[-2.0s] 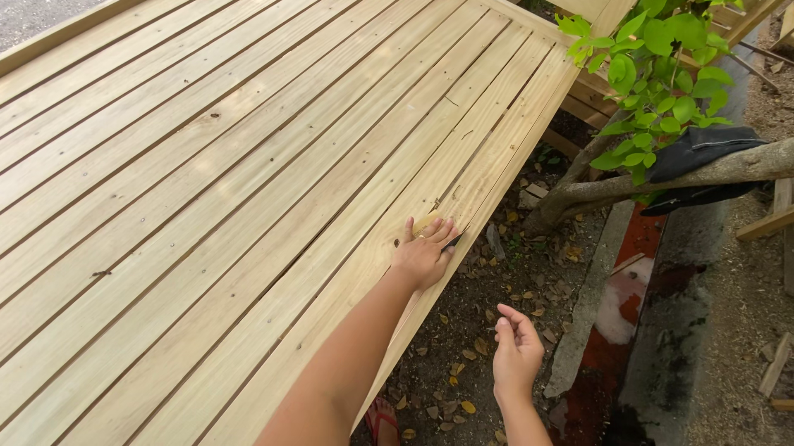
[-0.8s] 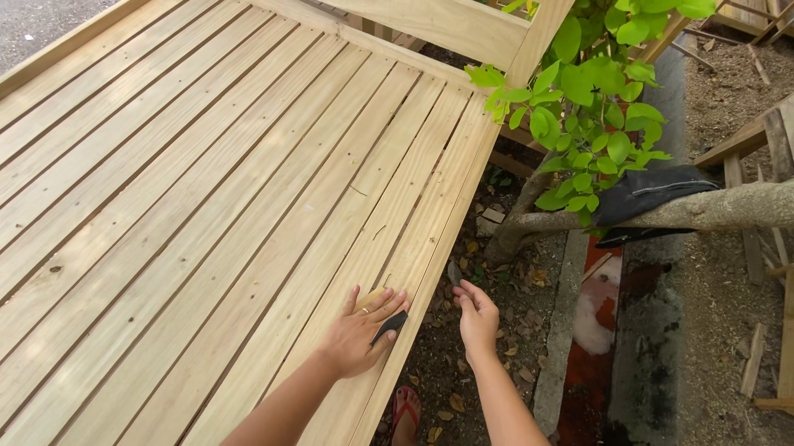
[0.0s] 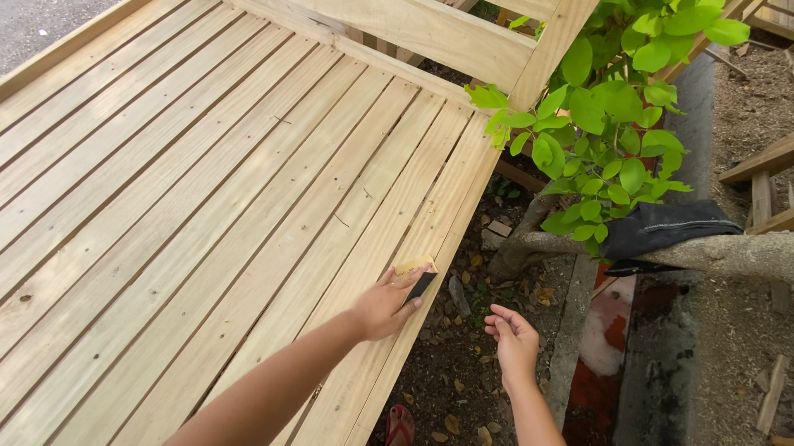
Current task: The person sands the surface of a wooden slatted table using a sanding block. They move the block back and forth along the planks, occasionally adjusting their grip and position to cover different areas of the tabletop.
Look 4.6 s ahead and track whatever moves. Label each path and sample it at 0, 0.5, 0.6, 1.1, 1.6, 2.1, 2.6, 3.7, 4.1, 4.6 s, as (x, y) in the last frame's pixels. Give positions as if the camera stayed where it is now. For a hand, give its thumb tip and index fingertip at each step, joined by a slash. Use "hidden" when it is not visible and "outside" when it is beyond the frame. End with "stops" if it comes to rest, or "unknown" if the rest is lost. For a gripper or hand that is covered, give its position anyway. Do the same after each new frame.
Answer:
tan and black sandpaper piece: (416, 276) (434, 291) (431, 277) (399, 223) (421, 285) (372, 364) (350, 397) outside (242, 368) (283, 351)
left hand: (417, 278)/(427, 262) (417, 314)/(441, 294) (414, 285)/(437, 270) (388, 244)/(400, 217) (384, 279)/(425, 262) (350, 396)/(380, 364) (326, 429)/(354, 391) outside (225, 388)/(235, 372) (203, 424)/(198, 405)
right hand: (499, 317)/(492, 304) (496, 351)/(489, 338) (498, 356)/(492, 343) (507, 381)/(499, 366) (496, 376)/(489, 359) (468, 358)/(461, 343) (451, 357)/(444, 343) (320, 402)/(309, 368) (284, 358)/(269, 335) (303, 316)/(296, 320)

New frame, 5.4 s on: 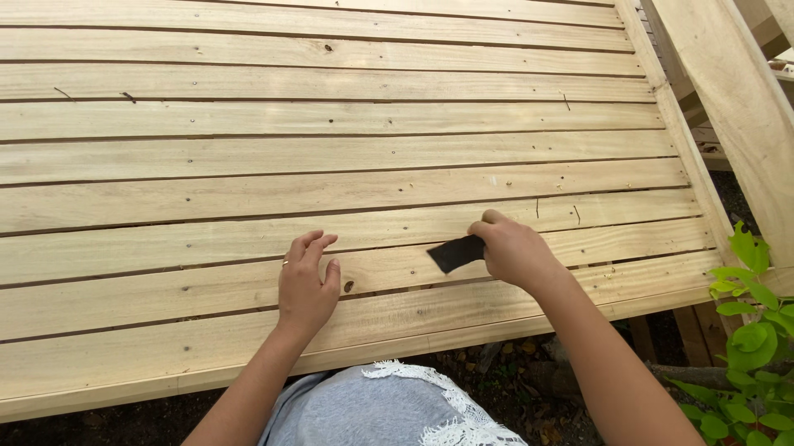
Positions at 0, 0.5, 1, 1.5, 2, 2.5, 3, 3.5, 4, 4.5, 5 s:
tan and black sandpaper piece: (459, 251) (306, 267) (318, 241) (319, 200) (339, 164) (510, 160) (457, 132) (397, 116) (401, 147) (398, 164) (402, 139)
left hand: (334, 262)/(333, 240) (265, 216)/(255, 194) (275, 224)/(263, 198) (270, 226)/(259, 198) (242, 185)/(224, 153) (239, 195)/(222, 161) (293, 150)/(278, 118) (297, 150)/(282, 121) (313, 156)/(307, 128) (317, 161)/(307, 134) (315, 160)/(308, 135)
right hand: (490, 246)/(469, 233) (341, 282)/(322, 252) (324, 268)/(322, 241) (312, 233)/(313, 206) (316, 192)/(327, 164) (492, 162)/(512, 156) (450, 144)/(466, 132) (374, 142)/(393, 124) (379, 161)/(395, 142) (380, 167)/(396, 148) (384, 158)/(398, 139)

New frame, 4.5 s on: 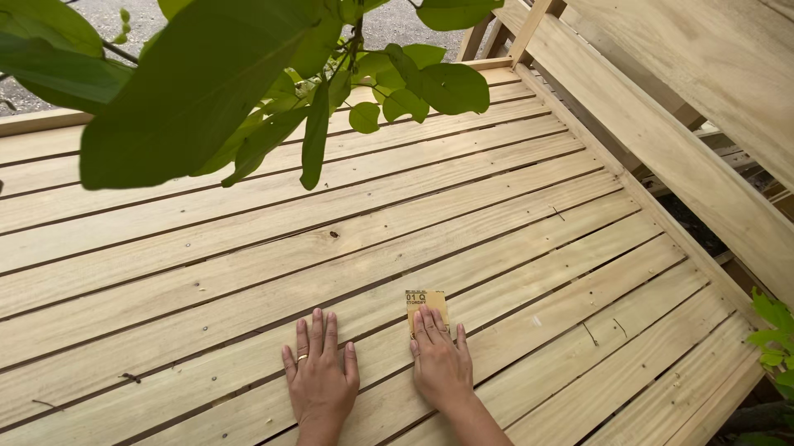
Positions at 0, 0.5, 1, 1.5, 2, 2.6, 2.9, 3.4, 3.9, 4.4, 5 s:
tan and black sandpaper piece: (427, 315) (424, 289) (426, 271) (424, 230) (364, 199) (362, 143) (272, 198) (220, 239) (237, 253) (310, 251) (306, 286)
left hand: (349, 343)/(328, 314) (347, 343)/(329, 314) (347, 339)/(329, 312) (251, 319)/(218, 293) (255, 313)/(227, 288) (249, 314)/(212, 295) (256, 311)/(207, 289) (242, 309)/(197, 287) (251, 311)/(216, 289) (256, 302)/(220, 283) (213, 345)/(177, 316)
right hand: (412, 325)/(418, 297) (413, 314)/(418, 287) (409, 295)/(417, 268) (397, 239)/(406, 224) (345, 219)/(351, 196) (359, 155)/(360, 137) (265, 213)/(264, 201) (234, 262)/(225, 239) (234, 281)/(228, 257) (298, 281)/(297, 256) (295, 321)/(296, 292)

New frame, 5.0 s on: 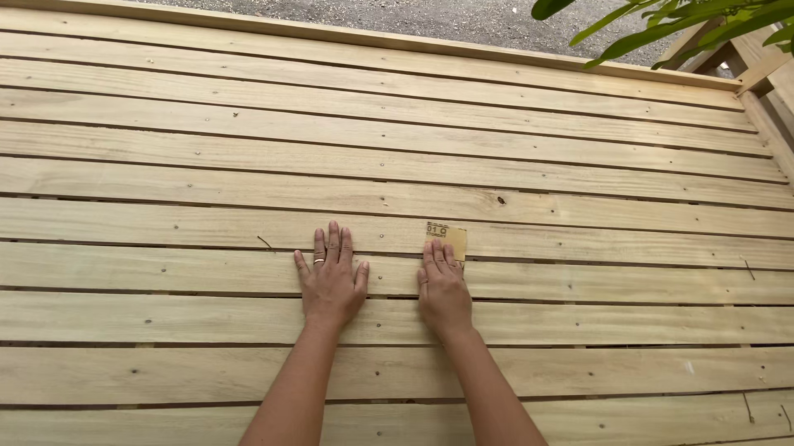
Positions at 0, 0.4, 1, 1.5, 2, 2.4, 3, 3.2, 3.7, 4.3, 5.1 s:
tan and black sandpaper piece: (445, 247) (479, 256) (363, 252) (400, 240) (393, 236) (353, 244) (339, 220) (369, 190) (354, 223) stops
short dark twig: (268, 264) (268, 264) (268, 264) (268, 264) (268, 264) (268, 264) (268, 264) (268, 264) (268, 264) (296, 252) (298, 258)
thin brown twig: (264, 242) (264, 242) (264, 242) (264, 242) (264, 242) (264, 242) (254, 230) (291, 241) stops
left hand: (364, 263)/(344, 228) (367, 268)/(349, 232) (273, 260)/(276, 261) (278, 258)/(277, 262) (282, 256)/(278, 262) (276, 257)/(272, 252) (262, 244)/(235, 220) (287, 254)/(281, 219) (293, 281)/(251, 261) (306, 270)/(277, 246) (273, 252)/(273, 251)
right hand: (426, 272)/(434, 248) (446, 271)/(461, 248) (351, 280)/(355, 253) (368, 264)/(377, 242) (361, 259)/(370, 237) (344, 267)/(348, 242) (334, 244)/(331, 224) (383, 202)/(386, 185) (336, 249)/(340, 226) stops

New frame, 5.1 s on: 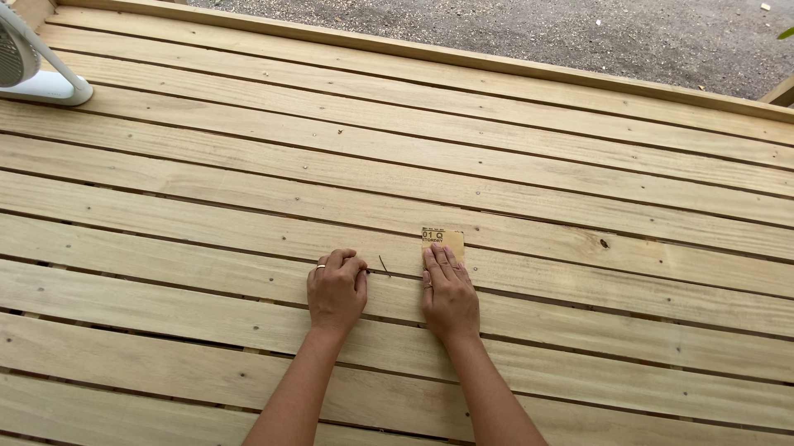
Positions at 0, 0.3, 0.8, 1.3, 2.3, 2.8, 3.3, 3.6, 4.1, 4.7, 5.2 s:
tan and black sandpaper piece: (443, 253) (443, 253) (443, 253) (444, 253) (410, 276) (304, 229) (292, 206) (373, 218) (243, 222) (392, 222) (396, 231)
left hand: (362, 271)/(361, 270) (365, 275)/(361, 271) (378, 281)/(391, 265) (372, 304)/(367, 271) (296, 301)/(276, 275) (262, 307)/(246, 285) (260, 297)/(238, 268) (254, 291)/(234, 263) (257, 291)/(231, 260) (255, 296)/(222, 268) (245, 290)/(217, 261)

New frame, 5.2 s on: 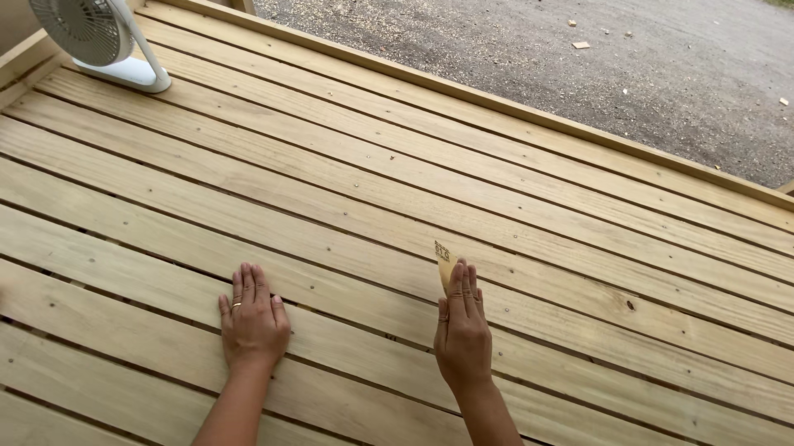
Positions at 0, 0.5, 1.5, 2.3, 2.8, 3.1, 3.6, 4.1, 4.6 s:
tan and black sandpaper piece: (447, 269) (435, 301) (435, 301) (435, 301) (435, 301) (435, 301) (435, 301) (435, 301) (425, 313)
left hand: (275, 298)/(253, 265) (279, 297)/(261, 264) (426, 296)/(415, 296) (426, 299)/(414, 299) (422, 299)/(412, 299) (424, 305)/(413, 302) (404, 304)/(406, 301) (433, 332)/(415, 330) (409, 302)/(410, 309)
right hand: (447, 297)/(460, 265) (423, 309)/(413, 291) (418, 345)/(409, 294) (424, 343)/(418, 296) (420, 344)/(414, 298) (422, 347)/(415, 299) (453, 312)/(433, 305) (481, 316)/(464, 321) (437, 340)/(438, 295)

